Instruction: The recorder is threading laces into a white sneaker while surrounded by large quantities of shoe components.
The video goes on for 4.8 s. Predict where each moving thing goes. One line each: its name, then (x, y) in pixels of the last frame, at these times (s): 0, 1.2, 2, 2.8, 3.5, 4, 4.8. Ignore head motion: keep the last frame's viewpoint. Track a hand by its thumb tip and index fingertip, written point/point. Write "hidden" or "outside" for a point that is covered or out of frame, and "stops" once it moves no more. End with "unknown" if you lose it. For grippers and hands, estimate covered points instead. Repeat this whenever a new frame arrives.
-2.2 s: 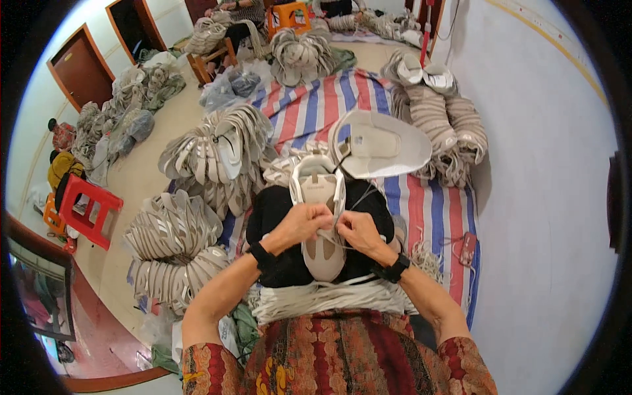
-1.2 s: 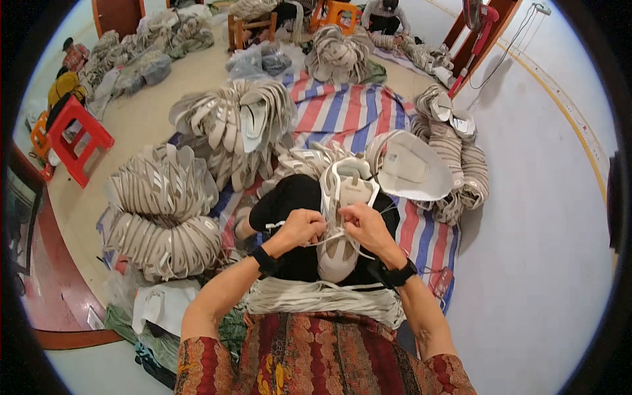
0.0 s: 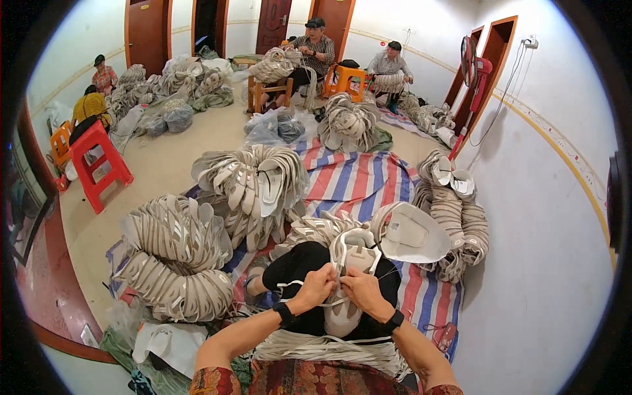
white shoelace: (337, 299) (345, 291) (344, 287) (350, 287) (354, 297) (342, 286) (351, 286)
left hand: (333, 281)/(332, 278) (317, 303)/(320, 298) (331, 282)/(332, 277) (335, 287)/(335, 281) (357, 288)/(358, 285) (187, 219)/(187, 215) (335, 273)/(330, 268)
right hand: (345, 284)/(344, 283) (370, 288)/(370, 276) (359, 289)/(359, 280) (377, 278)/(376, 270) (362, 294)/(370, 283) (373, 274)/(372, 272) (410, 282)/(406, 270)

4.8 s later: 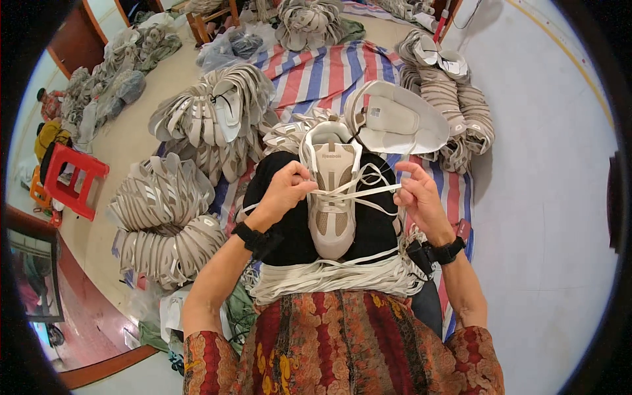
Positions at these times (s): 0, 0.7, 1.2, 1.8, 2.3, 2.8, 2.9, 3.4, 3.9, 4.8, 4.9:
white shoelace: (333, 197) (320, 197) (331, 193) (332, 196) (337, 201) (332, 199) (329, 200) (340, 201) (314, 204) (325, 197) (332, 194)
left hand: (312, 183)/(305, 178) (201, 184)/(196, 180) (309, 188)/(302, 189) (128, 255)/(129, 258) (75, 291)/(71, 286) (210, 169)/(210, 158) (270, 166)/(273, 161) (344, 182)/(345, 181) (304, 192)/(304, 193) (295, 178)/(291, 175) (312, 170)/(312, 165)
right hand: (404, 181)/(397, 166) (346, 195)/(342, 184) (364, 182)/(362, 179) (524, 184)/(524, 187) (559, 215)/(559, 211) (369, 191)/(365, 189) (359, 190)/(357, 192) (353, 187)/(355, 190) (328, 191)/(325, 181) (348, 177)/(348, 172) (370, 182)/(370, 180)

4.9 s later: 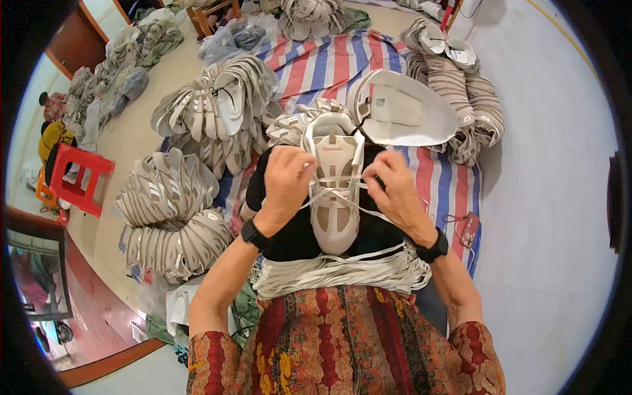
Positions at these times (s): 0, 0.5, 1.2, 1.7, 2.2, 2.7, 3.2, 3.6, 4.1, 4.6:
white shoelace: (333, 190) (338, 203) (330, 187) (332, 186) (326, 186) (330, 182) (334, 184) (331, 188) stops
left hand: (312, 164)/(312, 160) (342, 185)/(343, 180) (258, 168)/(258, 159) (299, 163)/(295, 154) (123, 184)/(124, 184) (300, 214)/(297, 207) (297, 184)/(294, 168) (236, 187)/(235, 188) (117, 253)/(118, 253) (82, 200)/(83, 191)
right hand: (373, 177)/(373, 175) (352, 188)/(353, 187) (434, 151)/(444, 140) (431, 184)/(426, 154) (349, 187)/(344, 168) (438, 146)/(442, 150) (498, 160)/(498, 161) (529, 195)/(527, 189) (416, 175)/(410, 166) (435, 154)/(430, 151)

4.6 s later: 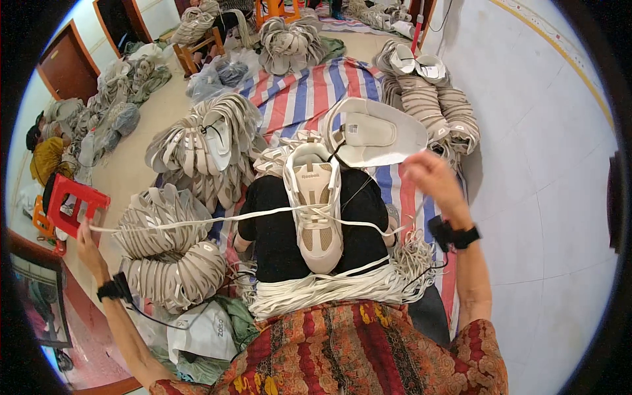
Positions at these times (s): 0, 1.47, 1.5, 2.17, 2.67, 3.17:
white shoelace: (316, 211) outside outside outside (279, 8) (272, 26)

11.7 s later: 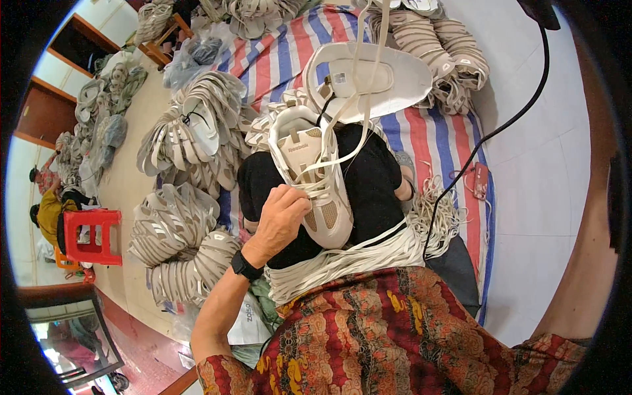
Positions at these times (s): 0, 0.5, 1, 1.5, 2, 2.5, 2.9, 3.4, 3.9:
left hand: (307, 209)/(305, 205) (309, 214)/(305, 212) (302, 209)/(298, 203) (303, 207)/(300, 201) (290, 206)/(284, 202) (302, 196)/(300, 191) stops

